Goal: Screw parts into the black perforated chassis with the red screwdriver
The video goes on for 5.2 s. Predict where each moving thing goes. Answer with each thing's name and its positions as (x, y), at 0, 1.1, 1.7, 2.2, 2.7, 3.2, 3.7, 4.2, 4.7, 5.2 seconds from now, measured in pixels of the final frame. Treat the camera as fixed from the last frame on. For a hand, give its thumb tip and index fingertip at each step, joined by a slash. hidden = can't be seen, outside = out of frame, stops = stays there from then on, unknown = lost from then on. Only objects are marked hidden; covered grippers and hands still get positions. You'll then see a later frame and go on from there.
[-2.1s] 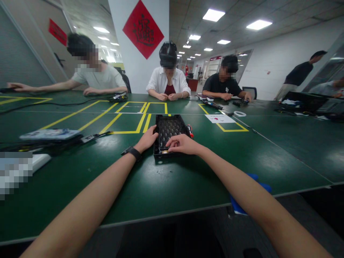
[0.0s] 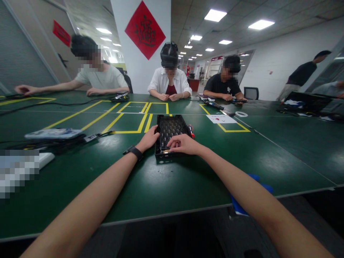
right hand: (170, 152)/(168, 148) (170, 152)/(168, 148) (170, 152)/(168, 147) (170, 152)/(168, 147) (170, 152)/(168, 147) (170, 152)/(168, 147) (170, 151)/(169, 149) (170, 150)/(170, 149) (168, 143)/(167, 142) (166, 143)/(166, 142)

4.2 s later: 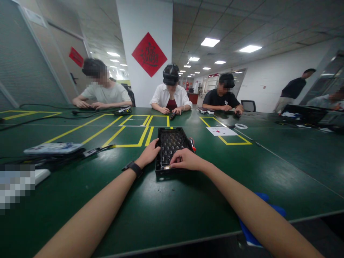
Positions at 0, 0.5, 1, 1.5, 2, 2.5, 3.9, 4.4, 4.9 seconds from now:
red and black screwdriver: (193, 145) (193, 145) (193, 145) (193, 145) (193, 145) (193, 145) (204, 137) (214, 130) (215, 136)
right hand: (171, 167)/(171, 165) (169, 158)/(168, 157) (167, 158)/(167, 157) (164, 163)/(162, 164) (164, 165)/(163, 167) (165, 162)/(164, 162) (205, 131)/(203, 135) (208, 131)/(206, 130) (209, 135)/(208, 136)

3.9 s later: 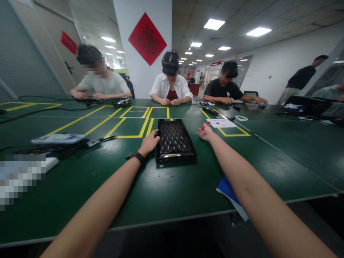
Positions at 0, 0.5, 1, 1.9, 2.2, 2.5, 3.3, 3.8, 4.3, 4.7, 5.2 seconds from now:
red and black screwdriver: (203, 128) (213, 122) (214, 128) (183, 123) (186, 125) (189, 123) (190, 123) (186, 122) stops
left hand: (158, 137)/(159, 130) (158, 138)/(159, 129) (159, 137)/(159, 129) (160, 136)/(160, 129) (163, 138)/(162, 129) (162, 139)/(161, 130) (176, 146)/(174, 144) (175, 146)/(174, 147) (174, 145)/(173, 145) (176, 149)/(173, 147) (174, 145)/(174, 147)
right hand: (204, 123)/(202, 127) (207, 122)/(205, 122) (208, 126)/(206, 127) (180, 124)/(178, 128) (183, 126)/(180, 129) (184, 126)/(181, 128) (184, 128)/(182, 128) (184, 128)/(179, 127) (182, 128)/(179, 127) (181, 129)/(177, 129) (184, 128)/(179, 129)

